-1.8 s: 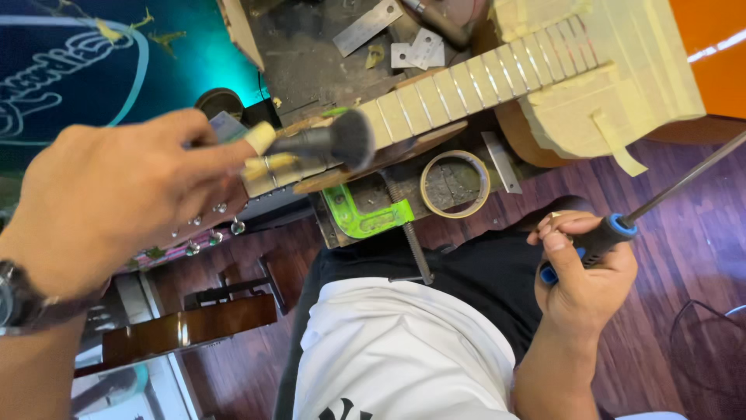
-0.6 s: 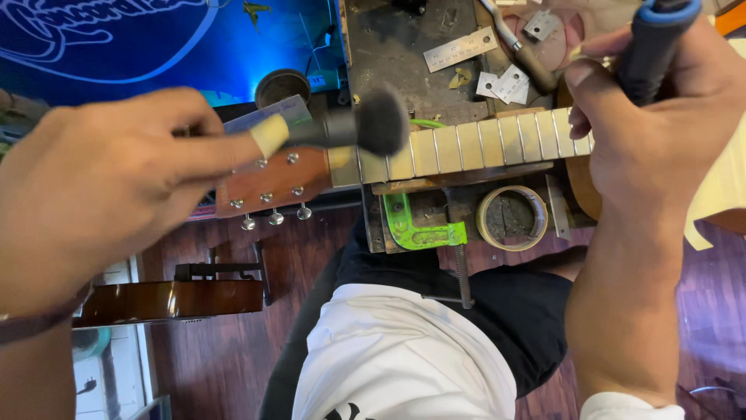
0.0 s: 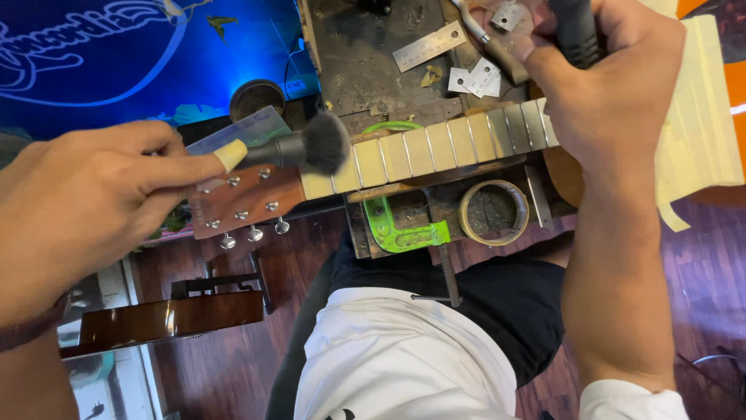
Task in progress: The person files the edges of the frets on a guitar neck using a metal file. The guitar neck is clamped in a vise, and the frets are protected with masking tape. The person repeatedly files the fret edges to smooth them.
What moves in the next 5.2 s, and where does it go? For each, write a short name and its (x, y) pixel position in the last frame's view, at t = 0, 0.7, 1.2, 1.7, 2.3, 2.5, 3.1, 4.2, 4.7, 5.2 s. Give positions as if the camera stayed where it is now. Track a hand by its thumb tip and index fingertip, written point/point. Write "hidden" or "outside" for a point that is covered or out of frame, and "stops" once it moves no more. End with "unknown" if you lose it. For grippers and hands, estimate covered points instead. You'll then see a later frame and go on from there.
black dusting brush: (274, 152) (283, 154) (342, 182) (386, 155) (394, 84) (414, 79) (438, 93) stops
metal file with black and blue handle: (576, 21) (566, 5) (743, 93) (704, 334) (642, 300) (620, 303) (582, 275) (522, 220) (520, 165) (525, 140)
small scrap of masking tape: (521, 42) (476, 60) stops
left hand: (179, 171)/(217, 173) (189, 192)/(214, 182) (254, 210)/(279, 195) (297, 148)/(343, 149) (331, 86)/(372, 80) (375, 95)/(392, 72) (465, 111)/(467, 91) (485, 169)/(499, 149) (490, 164)/(485, 148) (489, 167)/(485, 144)
right hand: (526, 39)/(540, 35) outside/(511, 3) (598, 100)/(661, 130) (600, 312)/(639, 337) (599, 325)/(622, 295) (589, 332)/(605, 300) (571, 320)/(601, 272) (523, 275)/(537, 231) (514, 219)/(537, 169) (526, 195)/(545, 144)

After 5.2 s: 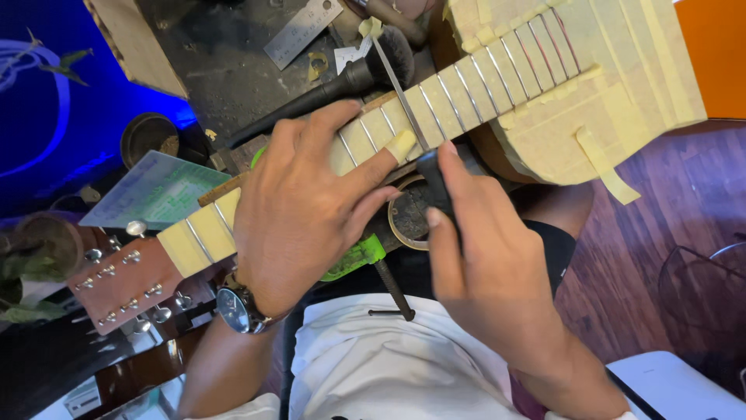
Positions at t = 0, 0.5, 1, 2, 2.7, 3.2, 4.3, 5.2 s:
metal file with black and blue handle: (423, 145) (449, 225) (446, 204) (442, 193) (459, 232) (455, 220) (447, 201) (420, 143)
left hand: (394, 182)/(379, 159) (402, 187)/(380, 165) (389, 182)/(390, 168) (387, 178)/(391, 162) (385, 177)/(395, 162) (384, 179)/(390, 168) (382, 175)/(400, 159) (392, 176)/(390, 165)
right hand: (440, 211)/(447, 145) (465, 285)/(472, 237) (460, 264)/(465, 214) (464, 262)/(468, 205) (480, 293)/(485, 244) (473, 283)/(477, 229) (463, 259)/(466, 209) (433, 203)/(436, 143)

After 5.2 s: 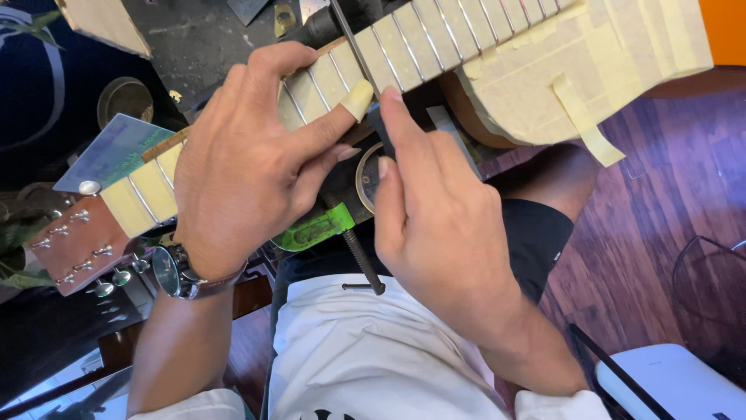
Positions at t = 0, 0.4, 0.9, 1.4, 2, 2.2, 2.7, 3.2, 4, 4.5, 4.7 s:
metal file with black and blue handle: (373, 93) (373, 94) (422, 180) (414, 169) (415, 168) (408, 158) (387, 112) (380, 101) (403, 144) (391, 121) (415, 160)
left hand: (347, 133)/(343, 120) (346, 128)/(341, 114) (342, 130)/(349, 118) (342, 130)/(346, 120) (341, 131)/(351, 110) (339, 127)/(350, 111) (339, 127)/(343, 116) (339, 128)/(336, 117) (308, 141)/(352, 133) (316, 128)/(345, 119) (330, 124)/(345, 120)
right hand: (390, 164)/(391, 94) (395, 165)/(396, 103) (454, 239)/(451, 185) (438, 236)/(434, 178) (449, 226)/(441, 178) (435, 218)/(425, 168) (415, 178)/(406, 115) (411, 168)/(394, 108) (435, 204)/(423, 146) (420, 194)/(407, 128) (454, 217)/(439, 164)

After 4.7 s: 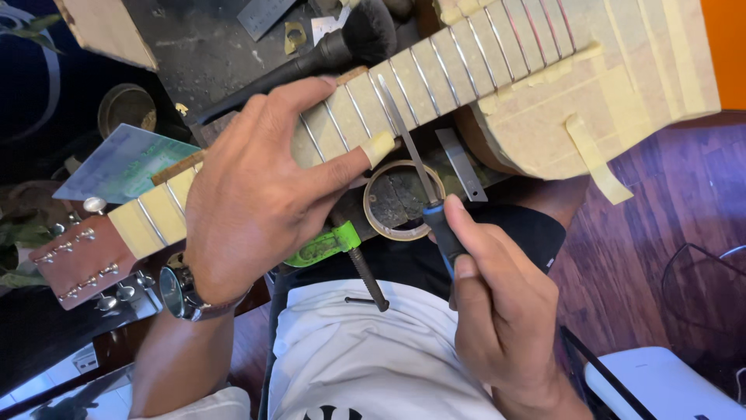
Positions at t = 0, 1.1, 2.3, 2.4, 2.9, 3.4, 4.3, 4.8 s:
metal file with black and blue handle: (430, 196) (441, 238) (429, 225) (433, 229) (441, 232) (437, 222) (435, 206) (417, 165)
left hand: (347, 156)/(363, 154) (350, 160)/(364, 154) (362, 159)/(362, 159) (361, 162)/(361, 155) (369, 161)/(360, 150) (335, 156)/(370, 149) (361, 169)/(362, 150) (359, 169)/(350, 150)
right hand: (467, 253)/(454, 202) (477, 296)/(468, 246) (442, 287)/(446, 243) (445, 292)/(451, 248) (462, 297)/(452, 258) (454, 283)/(443, 244) (444, 273)/(437, 223) (432, 241)/(417, 178)

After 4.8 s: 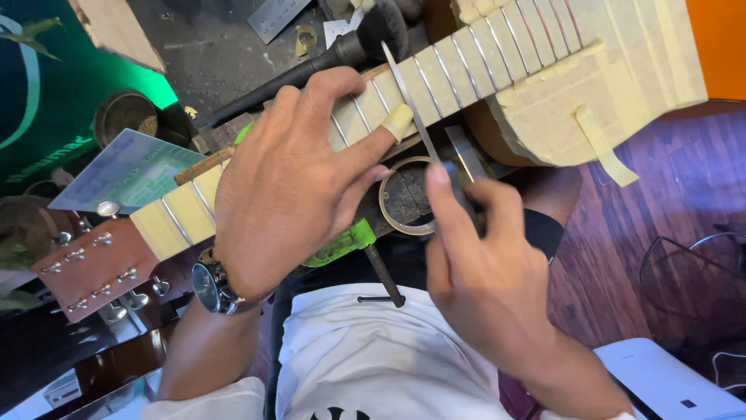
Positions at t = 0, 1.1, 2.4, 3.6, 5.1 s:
metal file with black and blue handle: (434, 156) (466, 120) (430, 163) (415, 122) (440, 159)
left hand: (382, 160)/(374, 141) (416, 261)/(381, 144) (375, 151)/(382, 146) (376, 156)/(380, 138) (362, 153)/(390, 142)
right hand: (449, 230)/(436, 168) (375, 202)/(484, 142) (442, 229)/(441, 175) (427, 210)/(422, 132) (467, 217)/(458, 161)

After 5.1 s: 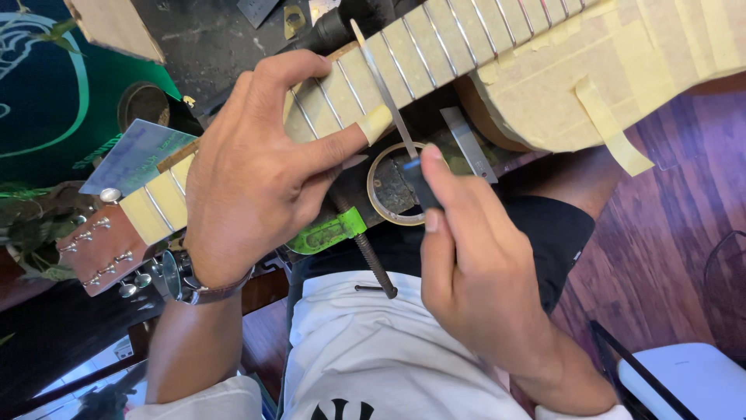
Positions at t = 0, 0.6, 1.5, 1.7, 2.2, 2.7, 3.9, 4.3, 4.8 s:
metal file with black and blue handle: (410, 149) (410, 148) (416, 161) (429, 182) (399, 124) (434, 188) (423, 168) (431, 180) (425, 176)
left hand: (333, 144)/(359, 132) (337, 140)/(360, 132) (329, 141)/(364, 121) (324, 147)/(361, 128) (340, 137)/(350, 125) (345, 140)/(348, 130) (343, 148)/(344, 121) (341, 142)/(344, 125) (338, 146)/(359, 129)
right hand: (441, 212)/(430, 151) (440, 215)/(431, 153) (450, 221)/(441, 162) (455, 242)/(438, 196) (427, 195)/(421, 125) (468, 254)/(458, 196) (455, 240)/(445, 174) (462, 257)/(447, 191) (459, 242)/(449, 182)

